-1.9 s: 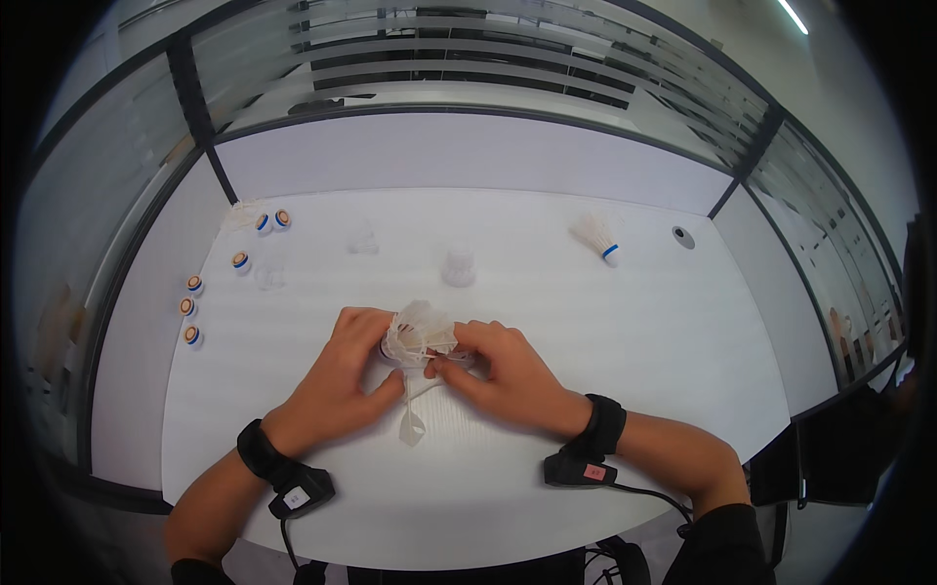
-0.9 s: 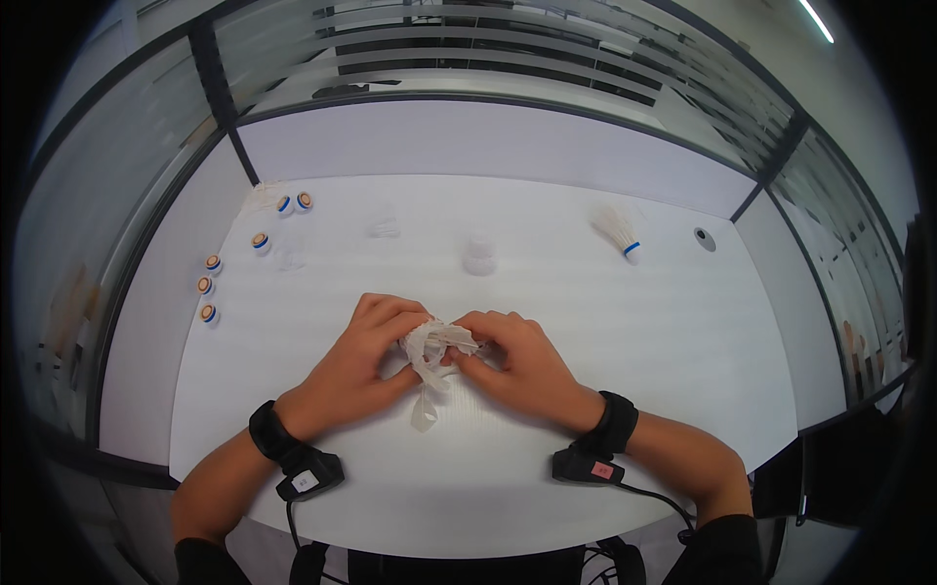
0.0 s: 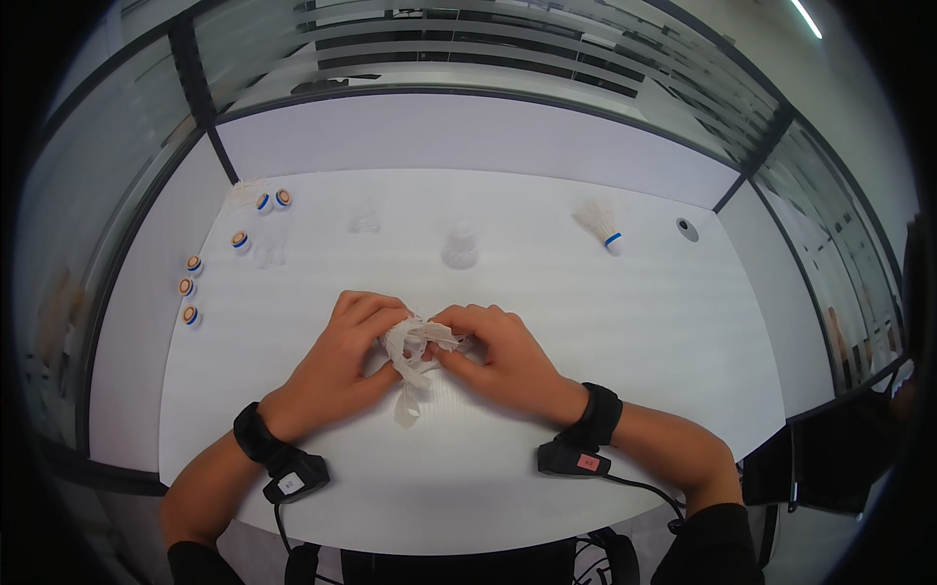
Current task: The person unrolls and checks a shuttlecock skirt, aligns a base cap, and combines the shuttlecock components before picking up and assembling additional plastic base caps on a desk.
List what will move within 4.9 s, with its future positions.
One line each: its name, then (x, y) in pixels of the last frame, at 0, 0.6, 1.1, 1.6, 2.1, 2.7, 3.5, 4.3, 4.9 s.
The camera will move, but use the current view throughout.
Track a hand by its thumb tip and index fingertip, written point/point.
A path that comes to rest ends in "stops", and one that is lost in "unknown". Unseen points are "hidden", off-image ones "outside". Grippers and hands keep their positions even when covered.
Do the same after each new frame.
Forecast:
partly assembled white shuttlecock: (416, 347) (414, 342) (411, 345) (412, 345) (420, 341) (417, 302) (382, 266) (389, 245) (399, 254)
left hand: (401, 366)/(414, 325) (400, 364)/(414, 321) (395, 373)/(412, 333) (397, 366)/(411, 324) (408, 365)/(422, 323) (406, 348)/(407, 319) (393, 291)/(382, 286) (401, 274)/(399, 263) (408, 287)/(407, 281)
right hand: (434, 354)/(428, 337) (433, 353)/(429, 338) (431, 356)/(429, 342) (434, 350)/(429, 336) (438, 353)/(446, 342) (434, 341)/(427, 331) (467, 281)/(463, 273) (461, 306)/(452, 293) (463, 315)/(449, 291)

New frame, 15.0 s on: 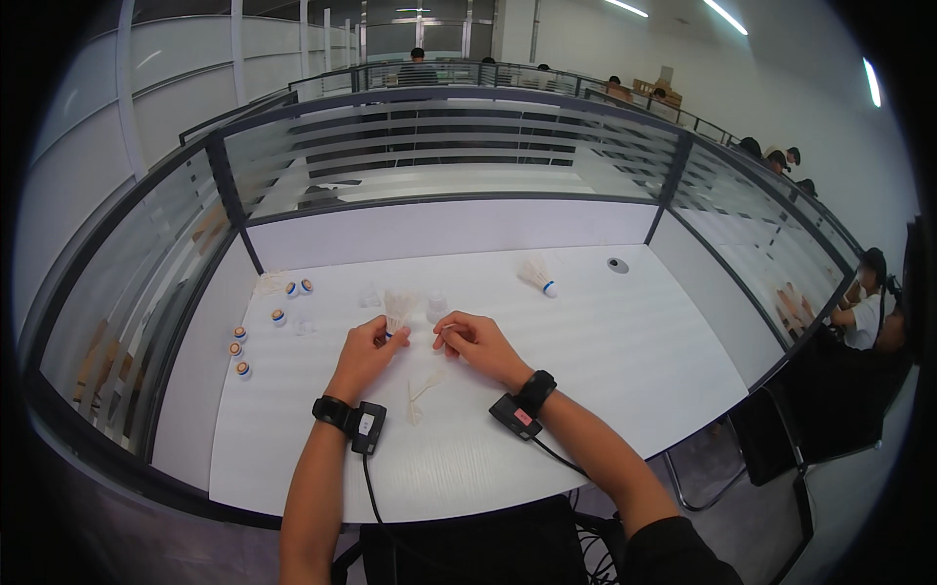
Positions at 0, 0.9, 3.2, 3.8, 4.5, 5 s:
partly assembled white shuttlecock: (400, 312) (396, 316) (422, 322) stops
single white feather: (444, 331) (441, 323) (435, 336) (437, 336) (446, 312) (449, 311)
left hand: (406, 333)/(402, 333) (406, 335)/(402, 338) (428, 349)/(421, 332) (424, 348)/(419, 330) (411, 339)/(407, 321) (408, 339)/(405, 327)
right hand: (445, 335)/(436, 335) (442, 332)/(431, 334) (437, 336)/(444, 346) (434, 338)/(438, 346) (443, 317)/(440, 323) (444, 314)/(440, 315)

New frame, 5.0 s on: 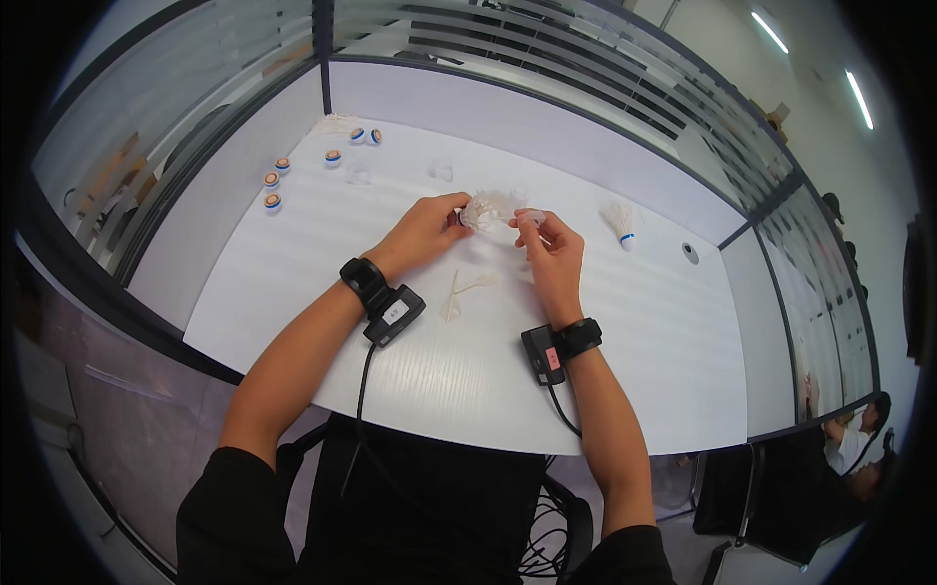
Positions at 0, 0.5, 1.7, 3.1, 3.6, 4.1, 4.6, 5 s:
single white feather: (529, 218) (527, 218) (509, 222) (496, 231) stops
right hand: (522, 219)/(516, 218) (523, 219)/(515, 215) (517, 220)/(509, 234) (498, 230)/(491, 239) (503, 232)/(493, 241) (500, 240)/(504, 242) (501, 229)/(496, 236) (504, 228)/(499, 236)

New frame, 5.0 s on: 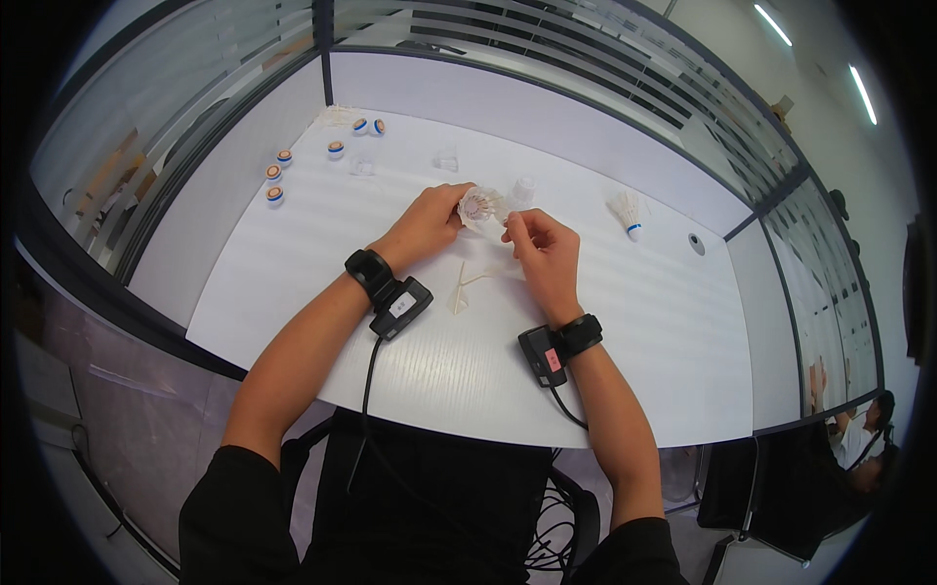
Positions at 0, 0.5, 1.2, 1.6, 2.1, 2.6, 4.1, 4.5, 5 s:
partly assembled white shuttlecock: (480, 208) (480, 206) (481, 206) (481, 209) (481, 215) (482, 200) (479, 197) (479, 198) (473, 180)
single white feather: (460, 292) (460, 292) (460, 292) (460, 292) (460, 292) (460, 292) (460, 292) (459, 284) (483, 232)
left hand: (469, 217)/(478, 203) (466, 216)/(478, 203) (465, 217)/(479, 201) (463, 216)/(481, 200) (461, 217)/(481, 206) (471, 214)/(480, 199) (471, 224)/(482, 205) (468, 222)/(479, 201) (467, 204)/(469, 180)
right hand: (509, 219)/(504, 227) (506, 221)/(501, 229) (506, 221)/(503, 226) (503, 224)/(506, 230) (502, 227)/(506, 233) (484, 236)/(486, 232) (460, 314)/(461, 236) (457, 308)/(459, 238) (493, 247)/(501, 213)

